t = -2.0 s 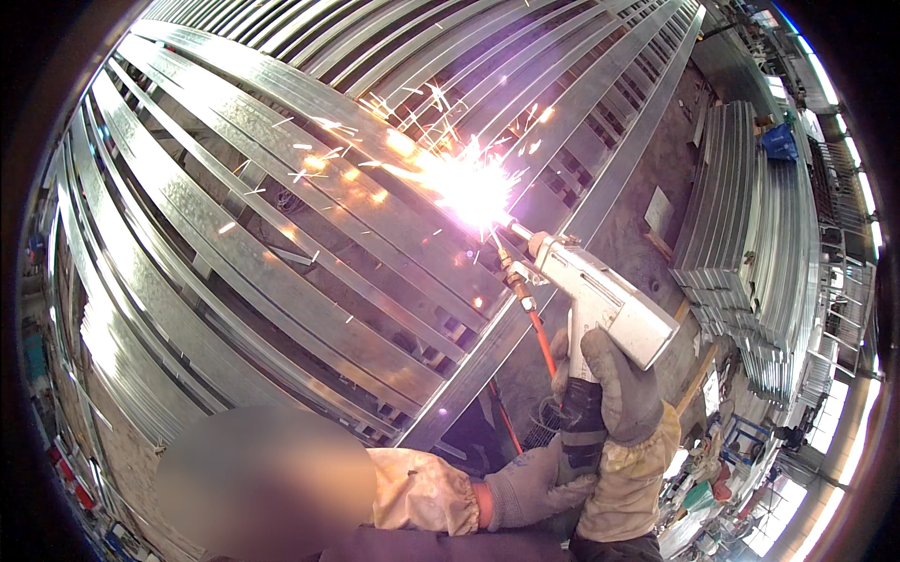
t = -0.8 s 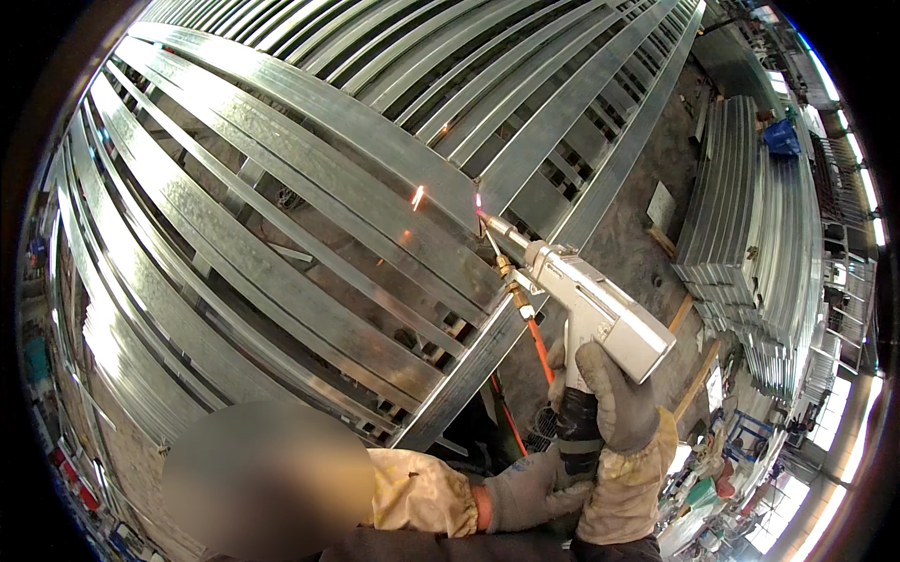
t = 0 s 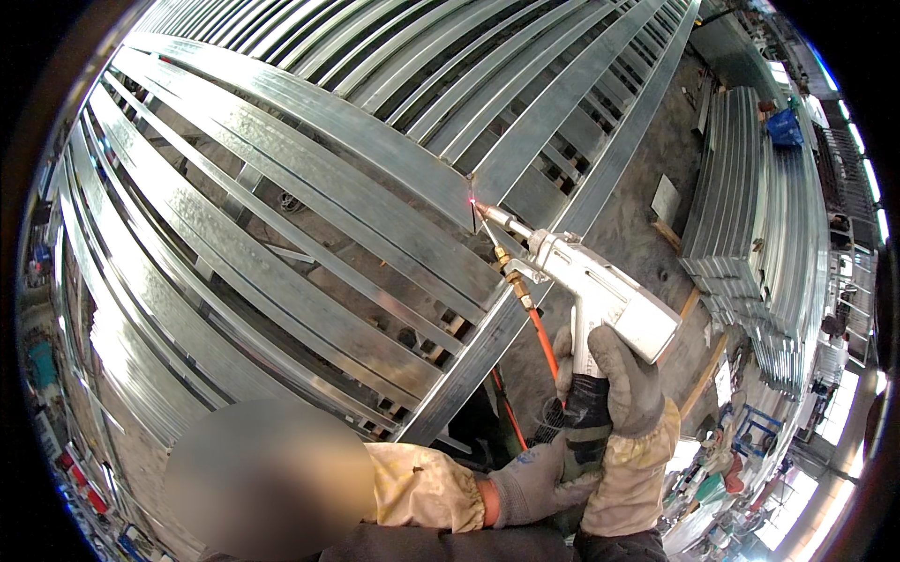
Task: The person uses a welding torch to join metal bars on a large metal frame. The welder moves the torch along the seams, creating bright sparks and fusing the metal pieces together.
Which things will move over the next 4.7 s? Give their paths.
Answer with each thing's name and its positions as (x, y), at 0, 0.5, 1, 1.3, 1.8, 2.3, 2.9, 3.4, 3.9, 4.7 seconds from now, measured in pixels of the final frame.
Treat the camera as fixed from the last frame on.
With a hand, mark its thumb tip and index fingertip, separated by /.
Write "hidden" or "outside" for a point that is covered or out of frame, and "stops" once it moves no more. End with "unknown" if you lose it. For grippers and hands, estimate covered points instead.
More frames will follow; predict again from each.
silver handheld laser welding torch: (596, 288) (595, 288) (594, 293) (592, 298) (596, 294) (597, 294) (595, 302) (595, 308) (594, 311) (595, 324)
left hand: (592, 478)/(590, 443) (598, 481)/(583, 439) (596, 483)/(586, 440) (593, 487)/(578, 446) (598, 483)/(584, 438) (598, 484)/(585, 439) (596, 487)/(582, 448) (596, 492)/(581, 452) (593, 493)/(579, 454) (590, 497)/(581, 463)
right hand: (593, 331)/(576, 306) (596, 328)/(575, 307) (596, 333)/(574, 312) (595, 338)/(574, 313) (598, 334)/(577, 312) (599, 335)/(576, 315) (601, 343)/(577, 323) (597, 348)/(579, 324) (600, 350)/(577, 335) (595, 368)/(577, 340)

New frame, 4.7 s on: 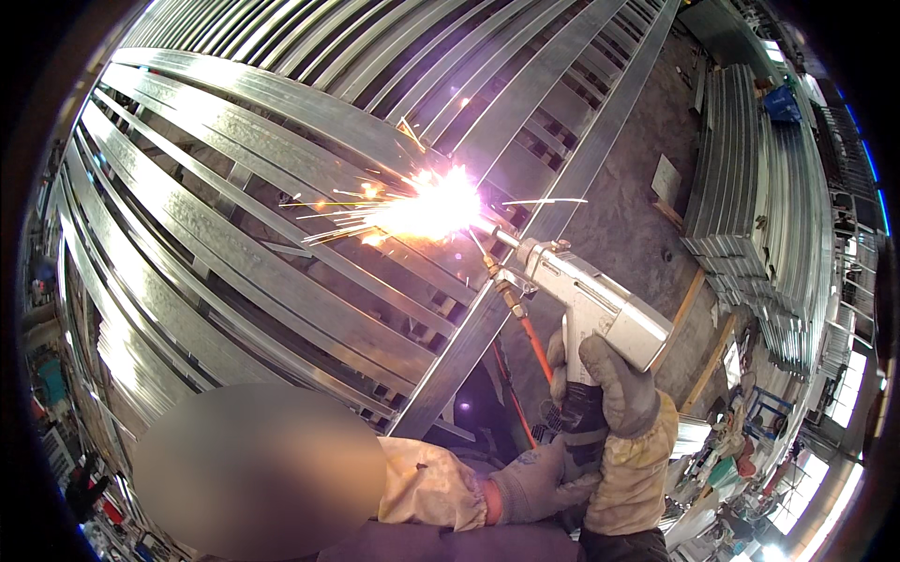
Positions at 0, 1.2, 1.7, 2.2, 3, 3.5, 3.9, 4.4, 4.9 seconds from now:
silver handheld laser welding torch: (588, 298) (586, 271) (584, 273) (582, 276) (584, 279) (583, 283) (583, 286) (582, 292) (581, 296)
left hand: (592, 481)/(583, 446) (591, 454)/(578, 429) (590, 454)/(580, 430) (591, 455)/(584, 425) (593, 459)/(585, 433) (593, 460)/(586, 433) (590, 462)/(586, 437) stops
right hand: (586, 341)/(568, 314) (584, 312)/(566, 285) (579, 314)/(563, 284) (577, 318)/(560, 293) (576, 324)/(563, 298) (575, 327)/(560, 307) (576, 329)/(560, 307) (576, 334)/(562, 313) (572, 342)/(561, 318)

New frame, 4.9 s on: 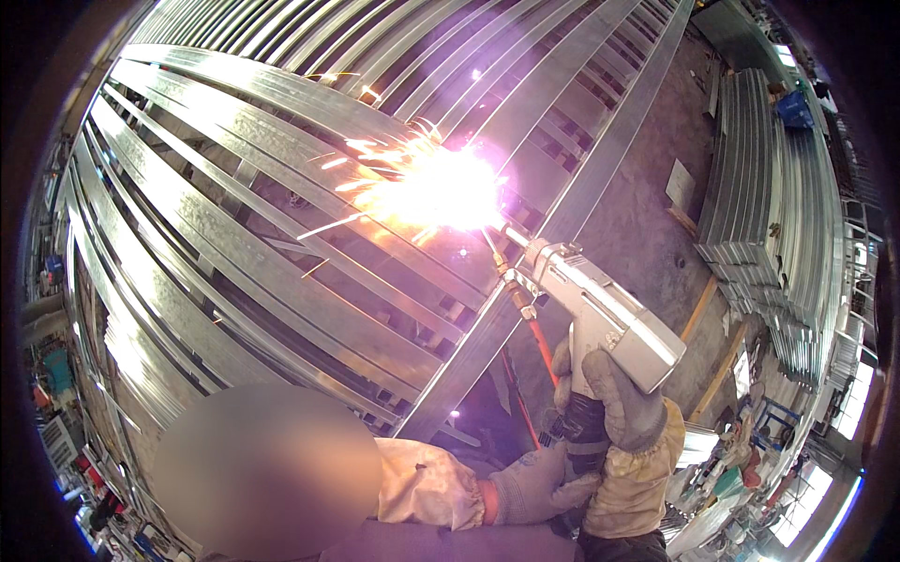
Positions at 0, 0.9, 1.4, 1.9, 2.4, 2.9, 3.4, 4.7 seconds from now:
left hand: (596, 483)/(595, 451) (595, 486)/(597, 473) (598, 488)/(599, 476) (594, 470)/(595, 462) (596, 466)/(598, 444) (599, 463)/(597, 439) (597, 464)/(597, 443) (593, 466)/(572, 460)
right hand: (585, 354)/(573, 328) (591, 363)/(572, 337) (587, 369)/(572, 340) (591, 350)/(580, 311) (584, 341)/(574, 305) (584, 345)/(572, 303) (579, 345)/(569, 309) (581, 350)/(569, 314)

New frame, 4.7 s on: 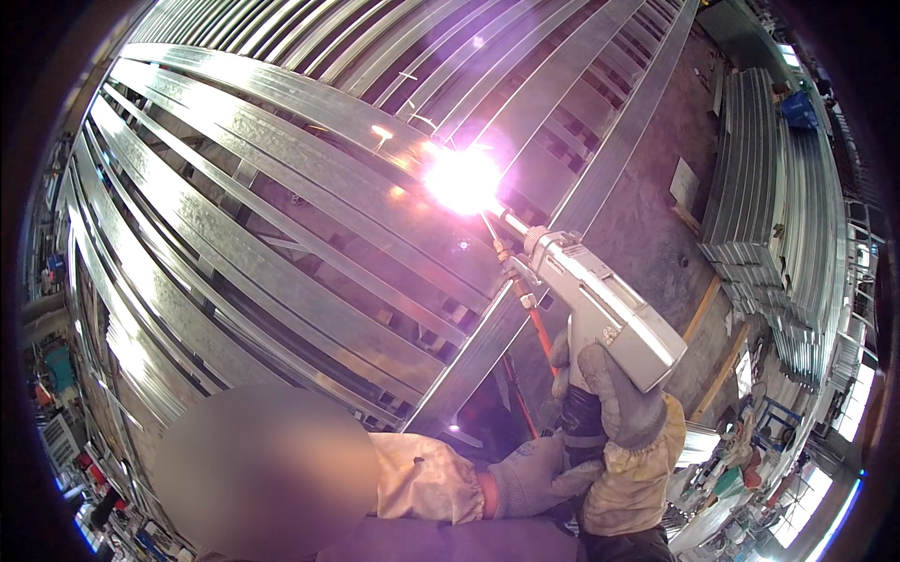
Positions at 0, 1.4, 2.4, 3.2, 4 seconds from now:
silver handheld laser welding torch: (596, 299) (596, 312) (597, 316) stops
left hand: (596, 471)/(574, 464) (592, 476)/(586, 476) (596, 478)/(591, 476) stops
right hand: (587, 357)/(574, 320) (580, 376)/(571, 333) (582, 378)/(568, 346) stops

